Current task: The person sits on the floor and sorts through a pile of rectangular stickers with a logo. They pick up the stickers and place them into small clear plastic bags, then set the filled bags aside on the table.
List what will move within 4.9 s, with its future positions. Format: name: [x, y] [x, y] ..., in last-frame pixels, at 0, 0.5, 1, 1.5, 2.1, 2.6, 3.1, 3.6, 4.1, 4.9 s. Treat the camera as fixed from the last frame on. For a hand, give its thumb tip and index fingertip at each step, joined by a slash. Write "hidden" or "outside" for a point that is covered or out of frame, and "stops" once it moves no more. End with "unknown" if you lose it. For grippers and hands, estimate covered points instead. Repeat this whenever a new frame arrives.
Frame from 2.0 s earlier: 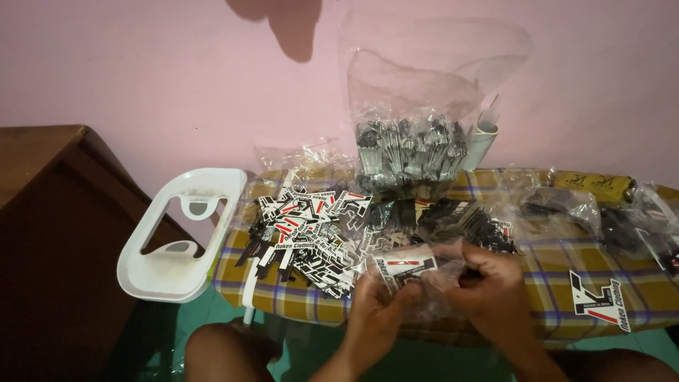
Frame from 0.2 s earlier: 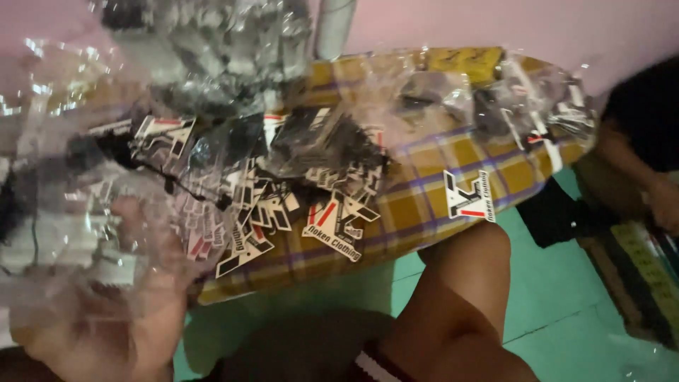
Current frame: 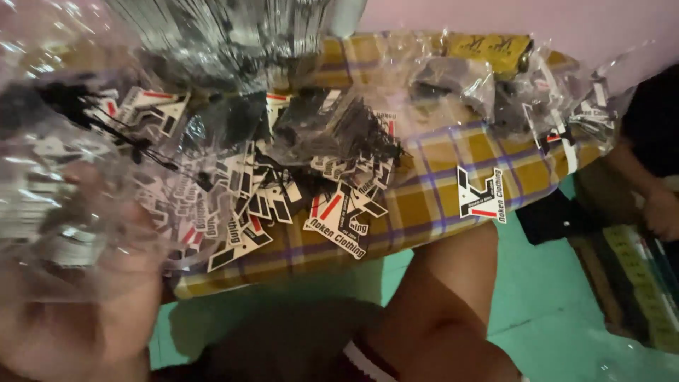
small clear plastic bag of stickers and black strings: [69, 191] [155, 198] [144, 215] [214, 209] [264, 238] [266, 247] [274, 246] [291, 274] [320, 261] [337, 320]
left hand: [55, 267]/[43, 216] [121, 255]/[159, 181] [126, 263]/[152, 252] [206, 243]/[208, 218] [244, 249]/[241, 223] [243, 250]/[237, 226] [272, 274]/[272, 233] [308, 289]/[317, 233] [268, 281]/[319, 222] [271, 268]/[377, 254]
right hand: outside/[319, 341] [269, 231]/[273, 158] [275, 192]/[262, 160] [278, 316]/[266, 250] [303, 261]/[273, 132] [322, 236]/[295, 203] [330, 240]/[304, 229] [311, 290]/[278, 225] [355, 258]/[335, 240] [391, 226]/[407, 170]

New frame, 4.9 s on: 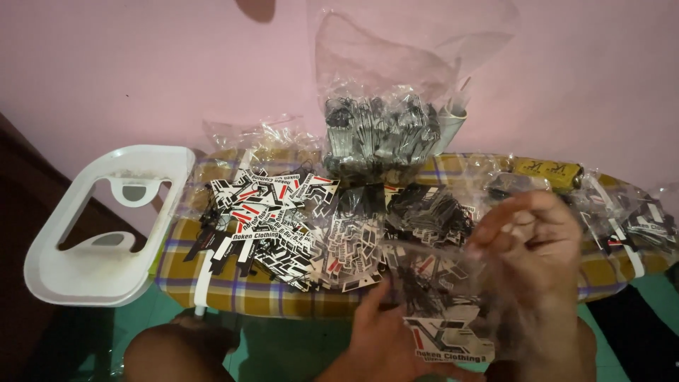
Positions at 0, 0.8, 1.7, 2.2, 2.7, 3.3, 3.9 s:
small clear plastic bag of stickers and black strings: [448, 313] [160, 212] [105, 224] [104, 224] [116, 215] stops
left hand: [396, 283]/[467, 292] [116, 218]/[168, 172] [49, 238]/[95, 224] [56, 236]/[112, 189] [78, 228]/[102, 194] [80, 225]/[122, 184] [82, 224]/[136, 184]
right hand: [496, 237]/[505, 211] [327, 254]/[316, 231] [243, 207]/[204, 181] [260, 176]/[251, 164] [323, 195]/[303, 185] [282, 201]/[264, 166] [286, 196]/[270, 180]

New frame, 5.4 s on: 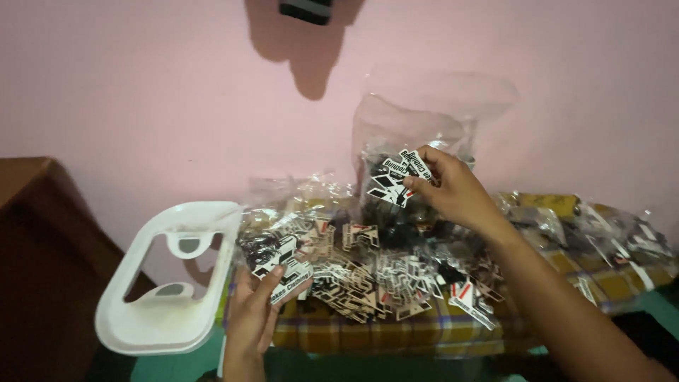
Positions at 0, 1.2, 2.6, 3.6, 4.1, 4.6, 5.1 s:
small clear plastic bag of stickers and black strings: [276, 257] [308, 255] stops
bunch of logo stickers: [400, 178] [456, 251] [453, 283] [457, 285] [463, 281] [472, 284] [453, 287]
left hand: [278, 266]/[240, 243] [384, 280]/[354, 244] [433, 306]/[432, 305] [434, 297]/[432, 299] [420, 290]/[416, 284] [500, 344]/[490, 308] [440, 309]/[442, 320]
right hand: [405, 181]/[421, 176] [459, 263]/[469, 224] [464, 287]/[460, 248] [457, 288]/[457, 252] [468, 286]/[475, 256] [474, 294]/[487, 258] [455, 304]/[463, 267]

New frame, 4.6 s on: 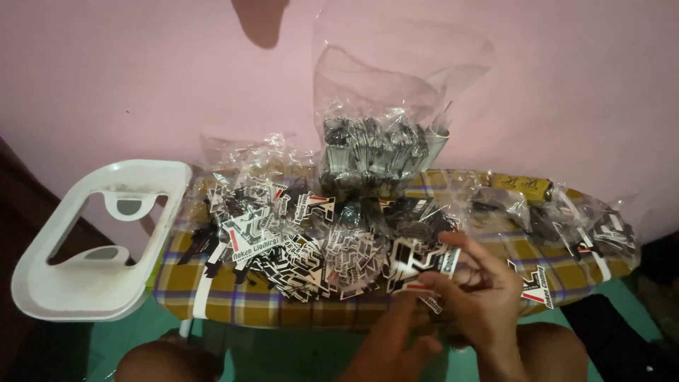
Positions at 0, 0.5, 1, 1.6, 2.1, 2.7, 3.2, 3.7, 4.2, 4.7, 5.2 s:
bunch of logo stickers: [422, 265] [402, 266] [401, 268] [404, 269] [395, 272] [394, 284] [397, 280] [401, 288] [402, 284] [406, 280] [400, 283]
left hand: [433, 334]/[438, 291] [382, 290]/[384, 301] [374, 278]/[370, 266] [378, 278]/[378, 272] [373, 272]/[372, 269] [371, 277]/[369, 279] [359, 272]/[358, 272] [374, 286]/[386, 281] [369, 282]/[372, 279] [404, 314]/[379, 267] [396, 294]/[390, 260]
right hand: [423, 276]/[442, 239] [402, 284]/[416, 246] [403, 279]/[414, 241] [401, 281]/[413, 240] [393, 299]/[389, 254] [396, 312]/[387, 276] [403, 312]/[391, 278] [410, 316]/[393, 287] [409, 316]/[396, 284] [410, 304]/[400, 270] [417, 301]/[401, 283]

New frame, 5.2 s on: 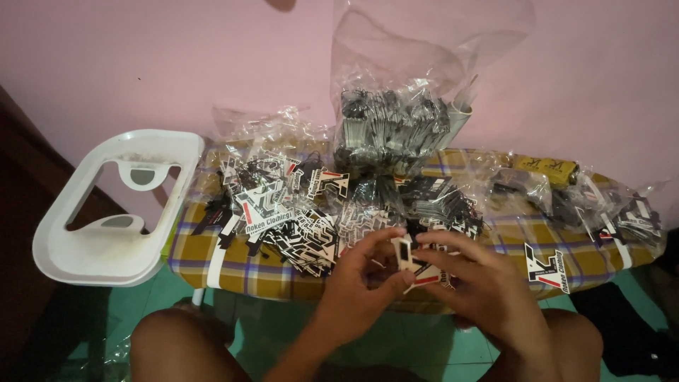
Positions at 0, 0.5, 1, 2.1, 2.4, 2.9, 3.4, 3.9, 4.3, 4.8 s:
bunch of logo stickers: [416, 262] [400, 262] [412, 257] [408, 266] [401, 270] [416, 263] [402, 230] [401, 236] [464, 230] [478, 216]
left hand: [412, 272]/[406, 238] [406, 269]/[389, 288] [405, 267]/[398, 293] [393, 279]/[379, 308] [384, 282]/[387, 284] [417, 278]/[410, 259] [386, 261]/[393, 277] [393, 268]/[389, 253] [380, 255]/[376, 254] [274, 211]/[230, 216]
right hand: [431, 281]/[416, 262] [446, 269]/[405, 247] [433, 270]/[426, 240] [435, 270]/[429, 230] [449, 265]/[439, 242] [443, 269]/[419, 244] [430, 261]/[458, 203] [402, 257]/[388, 253] [458, 238]/[458, 225] [483, 226]/[473, 220]

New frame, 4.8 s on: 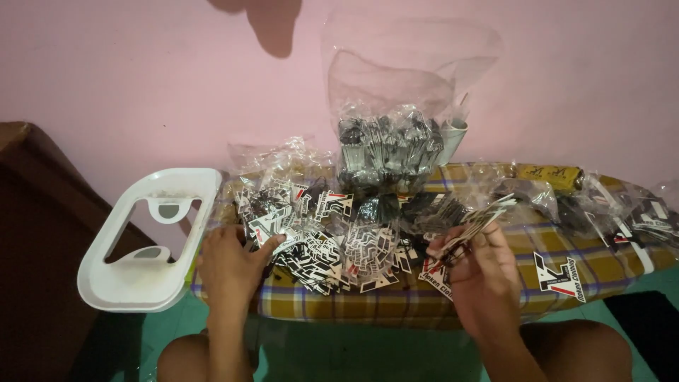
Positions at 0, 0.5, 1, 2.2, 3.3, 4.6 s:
small clear plastic bag of stickers and black strings: [272, 216] [272, 211] [263, 210] [402, 273] [407, 281] [403, 283]
bunch of logo stickers: [472, 227] [447, 226] [457, 223] [422, 272] [399, 229] [451, 254]
left hand: [283, 234]/[244, 242] [288, 240]/[255, 228] [288, 234]/[278, 223] [413, 312]/[390, 273] [350, 269]/[369, 298] [347, 261]/[374, 258]
right hand: [477, 236]/[468, 231] [453, 242]/[449, 233] [460, 239]/[452, 228] [450, 278]/[431, 241] [429, 233]/[420, 234] [473, 241]/[441, 234]

